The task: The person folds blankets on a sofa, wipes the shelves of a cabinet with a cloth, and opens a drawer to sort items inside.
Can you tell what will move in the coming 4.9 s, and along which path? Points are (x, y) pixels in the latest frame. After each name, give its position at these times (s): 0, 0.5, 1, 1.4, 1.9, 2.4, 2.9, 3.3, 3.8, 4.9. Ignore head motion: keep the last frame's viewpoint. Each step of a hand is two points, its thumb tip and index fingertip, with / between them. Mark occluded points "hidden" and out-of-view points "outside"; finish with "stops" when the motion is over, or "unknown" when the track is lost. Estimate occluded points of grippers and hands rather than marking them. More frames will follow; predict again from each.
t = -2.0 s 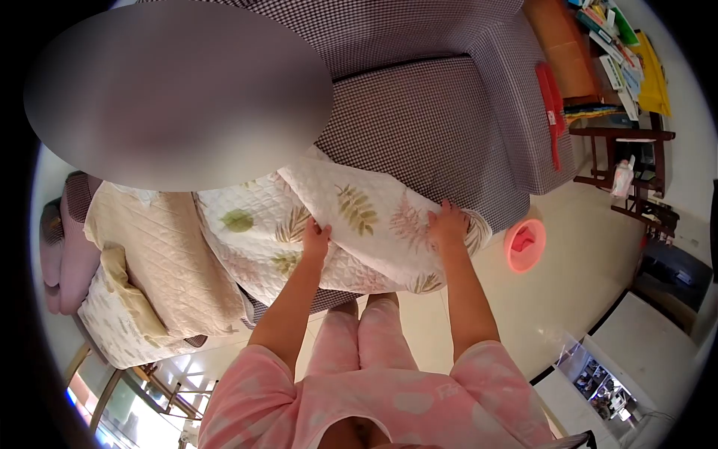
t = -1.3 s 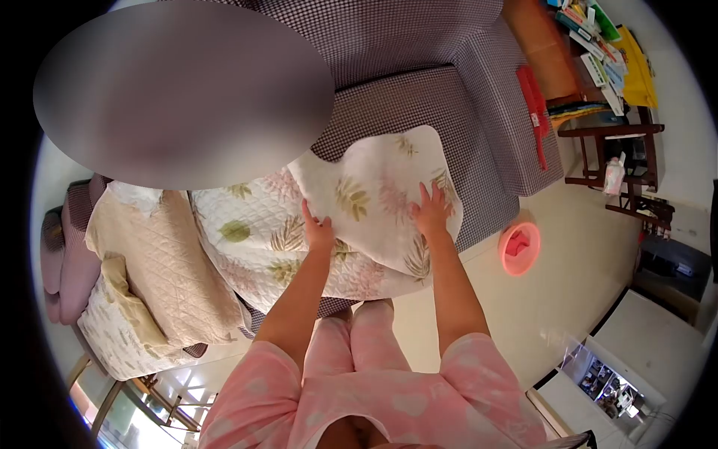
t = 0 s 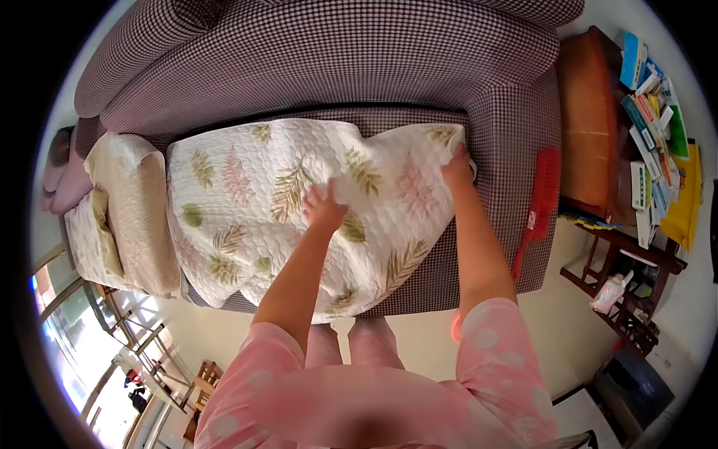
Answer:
white quilted cover with leaf print: (305, 208) (308, 203) (307, 187) (311, 188) (307, 198) (300, 211) (272, 232) (260, 238) (245, 263) (330, 239)
left hand: (343, 211)/(325, 180) (333, 217)/(321, 179) (346, 195)/(328, 169) (329, 222)/(317, 199) (324, 297)/(313, 281) (280, 276)/(273, 267) (282, 304)/(274, 293) (266, 302)/(267, 292) (243, 324)/(237, 322) (354, 337)/(353, 323)
right hand: (451, 161)/(461, 143) (423, 134)/(430, 129) (455, 103)/(465, 99) (425, 139)/(439, 120) (387, 259)/(392, 253) (377, 260)/(387, 253) (321, 274)/(331, 246) (315, 287)/(326, 261) (262, 306)/(260, 294) (432, 334)/(436, 323)

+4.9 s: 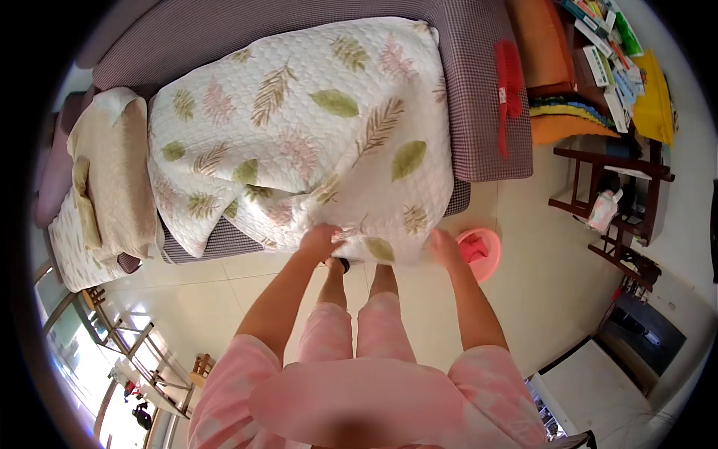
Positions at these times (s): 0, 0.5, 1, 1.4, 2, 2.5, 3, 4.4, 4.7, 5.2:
white quilted cover with leaf print: (309, 140) (317, 136) (304, 137) (264, 144) (240, 158) (226, 164) (229, 172) (190, 182) (191, 178) (184, 176)
left hand: (343, 244)/(340, 231) (349, 232)/(346, 212) (335, 230)/(331, 217) (239, 261)/(233, 254) (200, 241)/(180, 220) (205, 247)/(202, 243) (236, 318)/(236, 311) (179, 250)/(171, 250) (171, 250)/(171, 252) (164, 249)/(163, 253)
right hand: (430, 242)/(432, 229) (446, 195)/(454, 190) (434, 203)/(437, 194) (283, 243)/(281, 237) (254, 230)/(252, 224) (250, 265)/(247, 266) (238, 257)/(240, 255) (163, 208)/(164, 207) (162, 182)/(159, 175) (152, 178)/(144, 167)

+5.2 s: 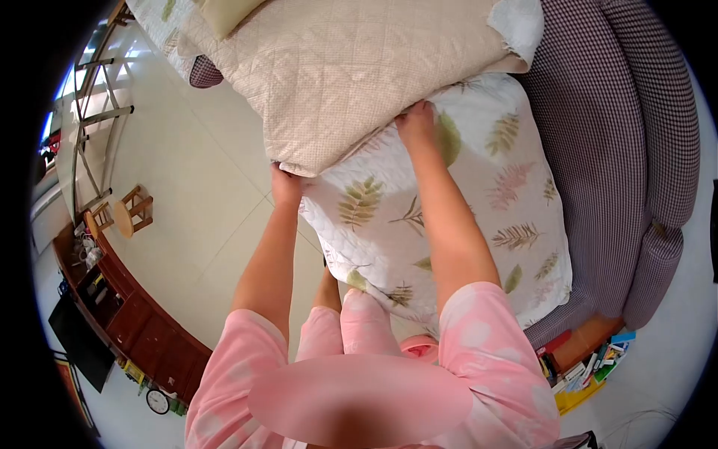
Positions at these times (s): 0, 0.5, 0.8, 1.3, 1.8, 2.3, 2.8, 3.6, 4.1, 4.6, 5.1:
white quilted cover with leaf print: (443, 208) (477, 214) (483, 206) (481, 190) (481, 191) (477, 239) (473, 283) (485, 295) (494, 305) (497, 303) (517, 302)
left hand: (292, 164)/(282, 161) (379, 182)/(369, 157) (385, 175)/(365, 147) (384, 171)/(363, 146) (385, 171)/(361, 141) (384, 169)/(366, 137) (375, 290)/(389, 278) (402, 307)/(413, 292) (410, 313)/(414, 292) (416, 303)/(413, 286) (490, 293)/(510, 274)
right hand: (401, 114)/(414, 93) (474, 168)/(476, 157) (514, 107)/(514, 105) (487, 75)/(496, 69) (481, 80)/(494, 67) (437, 252)/(452, 239) (413, 334)/(427, 328) (454, 347)/(461, 346) (466, 362)/(467, 362) (472, 354)/(480, 350) (490, 334)/(502, 323)

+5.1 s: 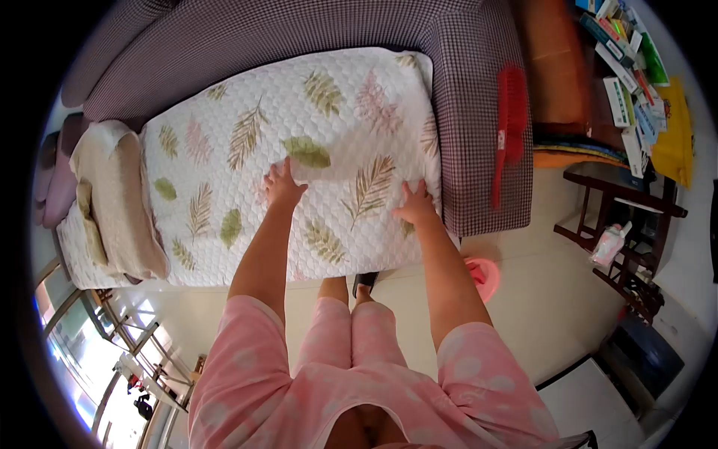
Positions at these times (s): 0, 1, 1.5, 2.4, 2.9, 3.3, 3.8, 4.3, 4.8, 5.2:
white quilted cover with leaf print: (292, 168) (301, 179) (300, 177) (299, 181) (300, 177) (289, 166) (267, 163) stops
left hand: (306, 189)/(286, 156) (297, 168)/(277, 134) (298, 167)/(277, 134) (297, 167)/(277, 135) (298, 169)/(278, 134) (317, 180)/(302, 160) (358, 238)/(351, 238) (245, 374)/(257, 367) outside outside
right hand: (395, 212)/(407, 183) (414, 79)/(420, 81) (411, 58)/(423, 41) (385, 44)/(387, 41) (386, 173)/(398, 145) (425, 180)/(426, 165) (480, 209)/(488, 188) (346, 372)/(332, 365) outside outside

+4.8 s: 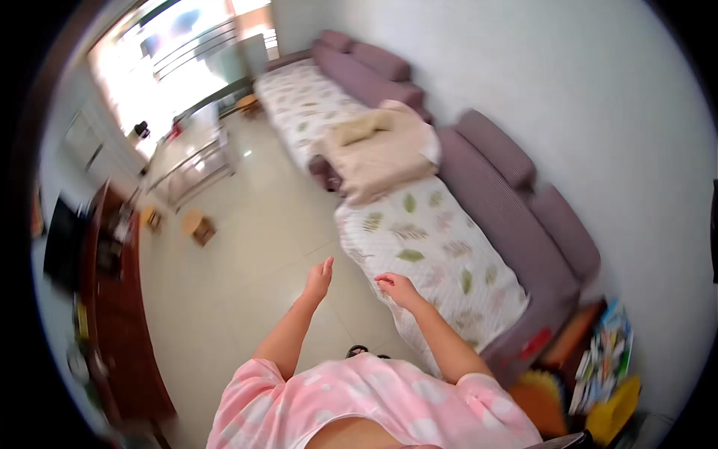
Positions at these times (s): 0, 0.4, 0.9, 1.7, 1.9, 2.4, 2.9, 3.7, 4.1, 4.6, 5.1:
small pale green cloth: hidden (101, 365) (101, 365) (101, 365) (101, 365) (101, 365) (99, 363) (90, 272) (93, 240) (98, 219) (93, 229)
left hand: (330, 259)/(328, 279) (241, 326)/(253, 343) (165, 381)/(177, 391) (122, 344)/(122, 344) (111, 347)/(113, 347) (99, 352)/(100, 354) (101, 359)/(102, 363) (86, 272)/(86, 278) (91, 242)/(89, 245) (96, 220)/(95, 224) (90, 232)/(91, 235)
right hand: (380, 284)/(377, 281) (294, 314)/(290, 313) (180, 361)/(181, 360) (120, 336)/(121, 338) (105, 329)/(106, 331) (96, 319)/(98, 320) (91, 318)/(93, 319) (91, 253)/(91, 255) (97, 227)/(97, 229) (101, 208)/(101, 210) (94, 213)/(94, 216)

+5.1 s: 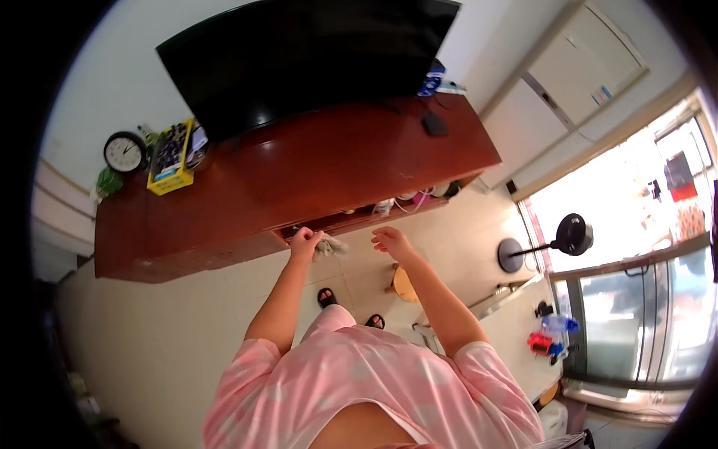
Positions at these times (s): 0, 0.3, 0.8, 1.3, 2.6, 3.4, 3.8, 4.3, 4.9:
small pale green cloth: (330, 245) (300, 218) (277, 224) (257, 232) (330, 220) (326, 238) (328, 243) (326, 256) (327, 268)
left hand: (322, 232)/(312, 239) (289, 215)/(283, 221) (267, 220)/(263, 228) (248, 229)/(243, 236) (320, 215)/(315, 223) (322, 237)/(317, 240) (324, 240)/(326, 236) (324, 250)/(324, 245) (326, 263)/(324, 256)
right hand: (379, 235)/(374, 234) (331, 219)/(328, 219) (305, 217)/(305, 220) (289, 216)/(287, 219) (358, 217)/(354, 220) (335, 238)/(332, 240) (330, 238)/(328, 240) (329, 251)/(328, 251) (330, 266)/(326, 263)

